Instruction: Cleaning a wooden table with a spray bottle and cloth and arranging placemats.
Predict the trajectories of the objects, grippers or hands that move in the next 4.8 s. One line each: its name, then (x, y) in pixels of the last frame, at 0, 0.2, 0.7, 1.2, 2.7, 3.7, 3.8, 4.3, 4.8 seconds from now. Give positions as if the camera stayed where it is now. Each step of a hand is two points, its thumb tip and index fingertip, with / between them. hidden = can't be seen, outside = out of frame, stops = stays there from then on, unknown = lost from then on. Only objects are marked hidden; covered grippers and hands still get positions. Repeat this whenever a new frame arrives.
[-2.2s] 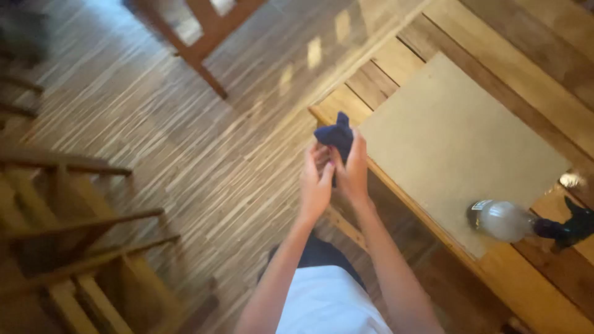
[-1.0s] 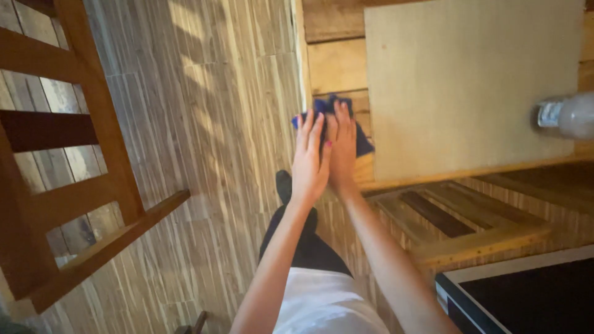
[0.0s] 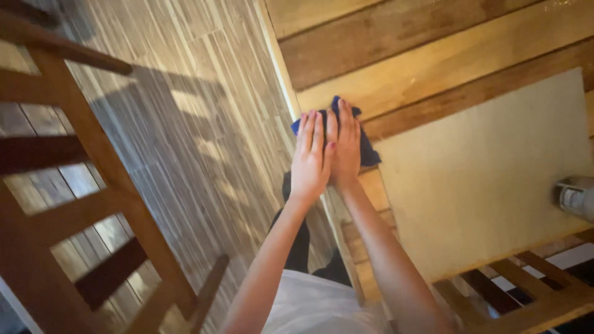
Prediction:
dark blue cloth: (338, 133) (329, 112) (344, 164) (353, 198) (303, 40) outside outside outside outside
left hand: (331, 143)/(317, 115) (323, 122)/(310, 93) (341, 181)/(330, 154) (346, 212)/(339, 184) (295, 57)/(290, 22) outside outside outside outside
right hand: (323, 134)/(332, 109) (314, 116)/(324, 90) (331, 169)/(341, 151) (336, 194)/(355, 171) (289, 53)/(301, 33) outside outside outside outside

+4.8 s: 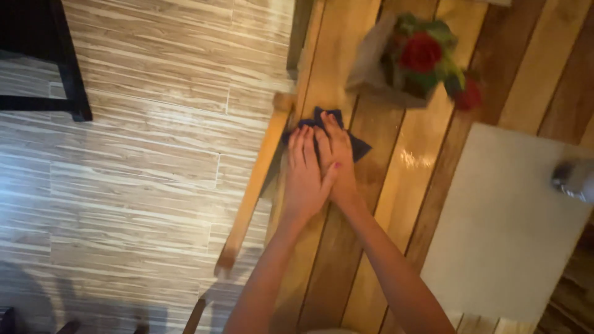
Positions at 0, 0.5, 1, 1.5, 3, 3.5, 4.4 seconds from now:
dark blue cloth: (328, 135) (332, 210) (338, 280) (341, 270) (387, 186) (385, 278) (398, 226)
left hand: (337, 164)/(309, 130) (342, 237)/(318, 207) (345, 303)/(324, 277) (351, 294)/(327, 268) (397, 211)/(375, 180) (393, 301)/(374, 275) (408, 247)/(386, 220)
right hand: (313, 150)/(316, 126) (316, 221)/(324, 197) (324, 282)/(331, 265) (326, 273)/(332, 255) (369, 196)/(380, 174) (369, 281)/(380, 263) (378, 232)/(388, 212)

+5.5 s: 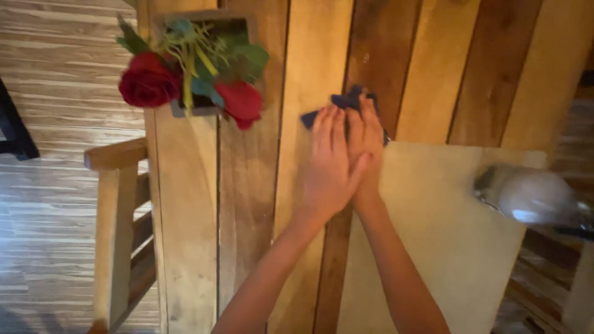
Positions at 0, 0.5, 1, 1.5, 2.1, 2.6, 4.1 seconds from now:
dark blue cloth: (345, 113) (337, 184) (321, 282) (313, 324) outside outside outside
beige woven placemat: (436, 243) (443, 256) (445, 300) (433, 306) stops
left hand: (368, 155)/(339, 113) (349, 219)/(323, 185) (330, 307)/(303, 285) outside/(299, 333) outside/(364, 324) outside outside/(593, 161)
right hand: (339, 128)/(350, 108) (322, 196)/(334, 171) (306, 285)/(315, 263) (311, 319)/(316, 300) outside outside outside

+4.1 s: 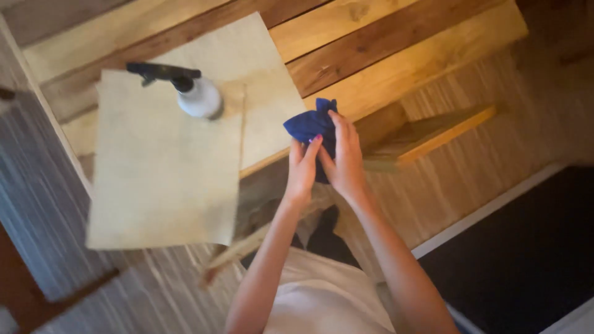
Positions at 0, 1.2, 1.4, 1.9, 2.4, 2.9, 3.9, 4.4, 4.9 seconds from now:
dark blue cloth: (314, 130) (286, 26) (287, 27) (330, 61) (312, 12) (335, 61) (354, 97) (334, 61) (340, 60)
left hand: (317, 139)/(313, 125) (287, 14)/outside (288, 10)/outside (321, 38)/(315, 23) outside (329, 40)/(323, 16) (350, 101)/(344, 97) (341, 71)/(333, 61) (317, 95)/(316, 93)
right hand: (318, 143)/(333, 112) (279, 15)/outside (283, 16)/outside (331, 54)/(332, 28) outside (334, 52)/(336, 30) (364, 89)/(365, 74) (346, 60)/(350, 26) (322, 103)/(317, 85)

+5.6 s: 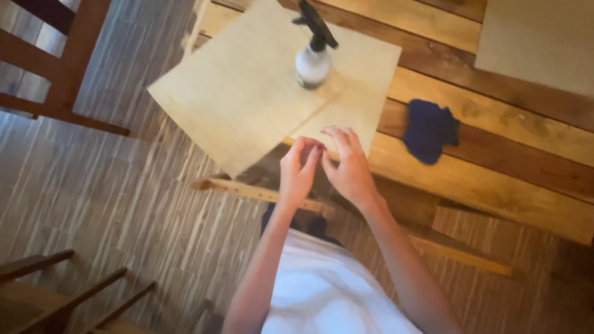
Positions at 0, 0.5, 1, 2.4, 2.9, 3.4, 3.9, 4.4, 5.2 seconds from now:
spray bottle with black trigger: (315, 58) (310, 57) (345, 70) (429, 78) stops
beige woven placemat: (246, 85) (246, 85) (246, 85) (246, 85) (245, 76) (276, 84) (288, 86) (307, 83) (306, 79)
left hand: (317, 147)/(319, 145) (303, 49)/(300, 39) (364, 54)/(360, 43) (379, 71)/(378, 68) (263, 88)/(257, 69) (286, 100)/(287, 74) (281, 96)/(281, 76) (301, 88)/(307, 69) (301, 85)/(305, 66)
right hand: (324, 153)/(325, 132) (309, 46)/(327, 13) (362, 51)/(371, 36) (373, 76)/(382, 55) (259, 87)/(261, 59) (288, 106)/(297, 76) (285, 96)/(293, 72) (308, 90)/(321, 70) (307, 88)/(320, 67)

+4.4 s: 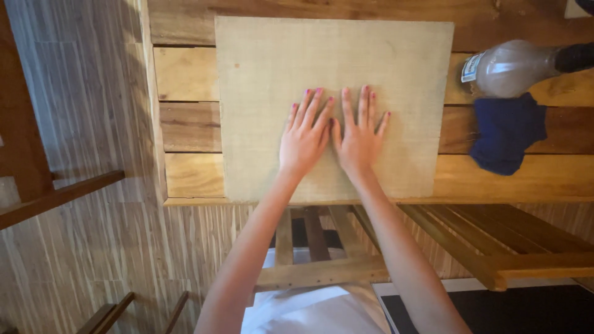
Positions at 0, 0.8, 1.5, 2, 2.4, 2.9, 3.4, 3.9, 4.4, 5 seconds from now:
left hand: (329, 125)/(330, 98) (327, 122)/(326, 97) (319, 122)/(322, 99) (319, 123)/(323, 100) (260, 137)/(241, 116) (239, 141)/(218, 132) (243, 171)/(225, 150) (247, 167)/(238, 151) (294, 169)/(311, 172) (295, 174)/(300, 174)
right hand: (335, 120)/(346, 90) (334, 118)/(346, 88) (326, 121)/(340, 89) (327, 120)/(341, 89) (276, 144)/(275, 109) (252, 161)/(244, 125) (264, 170)/(245, 136) (312, 186)/(294, 157) (307, 202)/(312, 175) (335, 171)/(332, 171)

